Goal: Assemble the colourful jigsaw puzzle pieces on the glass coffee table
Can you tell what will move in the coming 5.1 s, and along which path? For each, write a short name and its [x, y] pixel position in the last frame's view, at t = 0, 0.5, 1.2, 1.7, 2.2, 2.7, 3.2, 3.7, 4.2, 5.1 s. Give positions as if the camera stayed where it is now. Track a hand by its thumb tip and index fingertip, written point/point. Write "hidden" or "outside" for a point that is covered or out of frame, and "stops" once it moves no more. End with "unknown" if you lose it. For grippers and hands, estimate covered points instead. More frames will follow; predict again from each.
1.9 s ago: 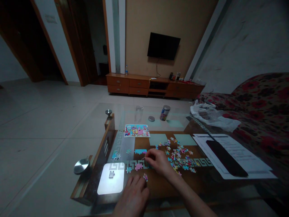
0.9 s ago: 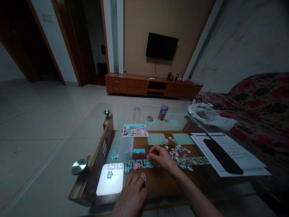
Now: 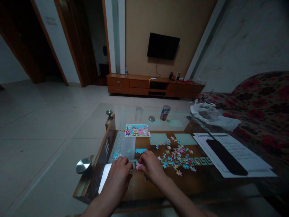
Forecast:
pink and blue puzzle piece: [138, 166] [142, 162] hidden hidden hidden hidden hidden hidden hidden hidden
teal puzzle piece: hidden hidden hidden [161, 146] [171, 141] [149, 147] [119, 154] [117, 155] [130, 150] [152, 170]
left hand: [127, 174]/[132, 172] [124, 169]/[129, 168] [124, 165]/[128, 165] [125, 167]/[128, 166] [108, 154]/[111, 152] [111, 155]/[113, 153] [111, 153]/[113, 151] [112, 153]/[115, 150] [112, 154]/[115, 151] [115, 156]/[118, 153]

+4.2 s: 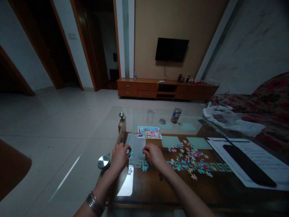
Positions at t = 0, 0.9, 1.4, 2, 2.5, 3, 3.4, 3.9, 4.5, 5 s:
greyish puzzle piece: [130, 171] [130, 171] [130, 171] [130, 171] [130, 171] [129, 170] [130, 179] [129, 183] stops
teal puzzle piece: [144, 151] [166, 172] [168, 179] [169, 179] [169, 179] [169, 179] [169, 179] [168, 179] [175, 178] hidden
left hand: [128, 154]/[130, 151] [131, 155]/[133, 153] [142, 170]/[146, 168] [145, 172]/[149, 172] [167, 202]/[166, 189] [126, 172]/[131, 168] [126, 179]/[130, 178] [126, 186]/[131, 182] outside/[166, 203] outside/[169, 205]
right hand: [144, 152]/[143, 153] [171, 172]/[166, 173] [171, 173]/[166, 173] [173, 166]/[169, 164] [169, 171]/[163, 171] [169, 168]/[165, 169] [171, 169]/[166, 169] [172, 180]/[167, 178] [180, 180]/[175, 177] [171, 170]/[170, 173]

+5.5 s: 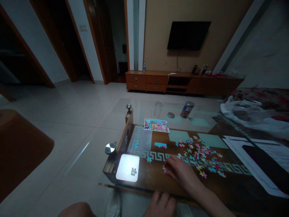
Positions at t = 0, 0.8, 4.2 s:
pink multicoloured edge puzzle piece: [165, 169] [165, 169] [170, 178]
left hand: outside/[176, 206] [131, 172]/[135, 167] [131, 172]/[134, 170]
right hand: [169, 170]/[166, 169] [178, 161]/[176, 162] [174, 176]/[170, 180]

